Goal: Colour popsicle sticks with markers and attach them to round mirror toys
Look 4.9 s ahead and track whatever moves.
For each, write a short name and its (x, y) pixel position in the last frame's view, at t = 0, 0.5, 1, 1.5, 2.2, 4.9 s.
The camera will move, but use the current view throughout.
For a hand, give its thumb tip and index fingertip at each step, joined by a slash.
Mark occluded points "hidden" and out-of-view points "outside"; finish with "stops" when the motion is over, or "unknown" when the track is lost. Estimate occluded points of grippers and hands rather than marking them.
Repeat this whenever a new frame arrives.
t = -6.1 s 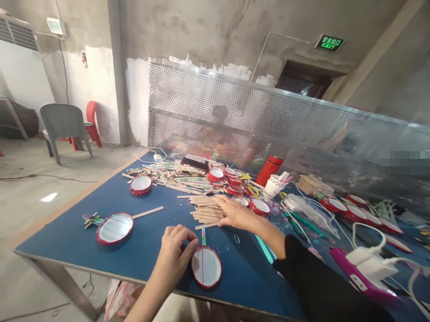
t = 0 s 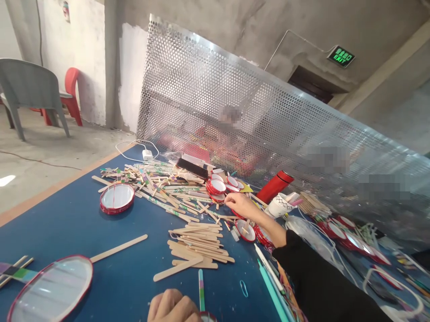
pink hot glue gun: hidden hidden hidden (331, 314) (331, 314) outside
small thin stick piece: hidden (222, 216) (221, 216) (206, 276) (201, 307) (201, 304)
right hand: (227, 204)/(224, 206) (228, 220)/(229, 222) (221, 225)/(227, 225) (221, 279)/(219, 286) outside outside/(245, 311)

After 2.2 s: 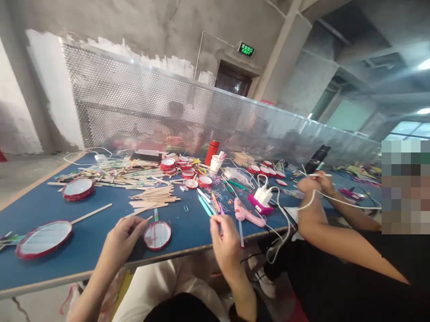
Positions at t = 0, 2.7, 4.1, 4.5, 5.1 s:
red round mirror toy with short coloured stick: (157, 235) (157, 235) (157, 235) (157, 235) (165, 241)
pink hot glue gun: (243, 213) (182, 229) hidden hidden (230, 213)
left hand: (147, 221)/(145, 227) (145, 226)/(148, 234) (144, 220)/(142, 230) (138, 218)/(137, 228) (142, 224)/(144, 233)
right hand: (215, 219)/(208, 219) (177, 236)/(179, 216) unknown

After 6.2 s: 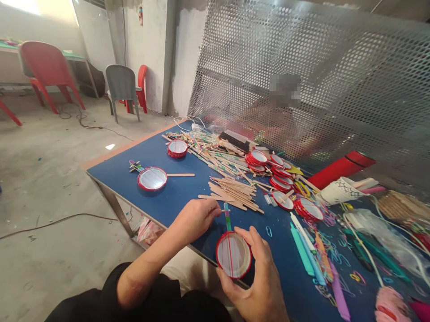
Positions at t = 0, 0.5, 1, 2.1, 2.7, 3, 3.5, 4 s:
left hand: (218, 208)/(217, 219) (218, 209)/(216, 220) (219, 211)/(215, 222) (221, 212)/(219, 223) (218, 211)/(217, 223) (218, 211)/(216, 223) (218, 211)/(218, 223) (223, 221)/(219, 220)

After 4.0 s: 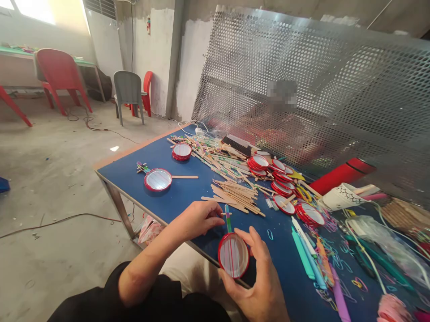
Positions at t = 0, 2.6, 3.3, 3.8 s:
left hand: (225, 221)/(222, 221) (211, 202)/(205, 216) (223, 225)/(220, 234) (225, 225)/(225, 234)
right hand: (226, 258)/(254, 227) (249, 189)/(249, 196) outside (260, 244)/(247, 228)

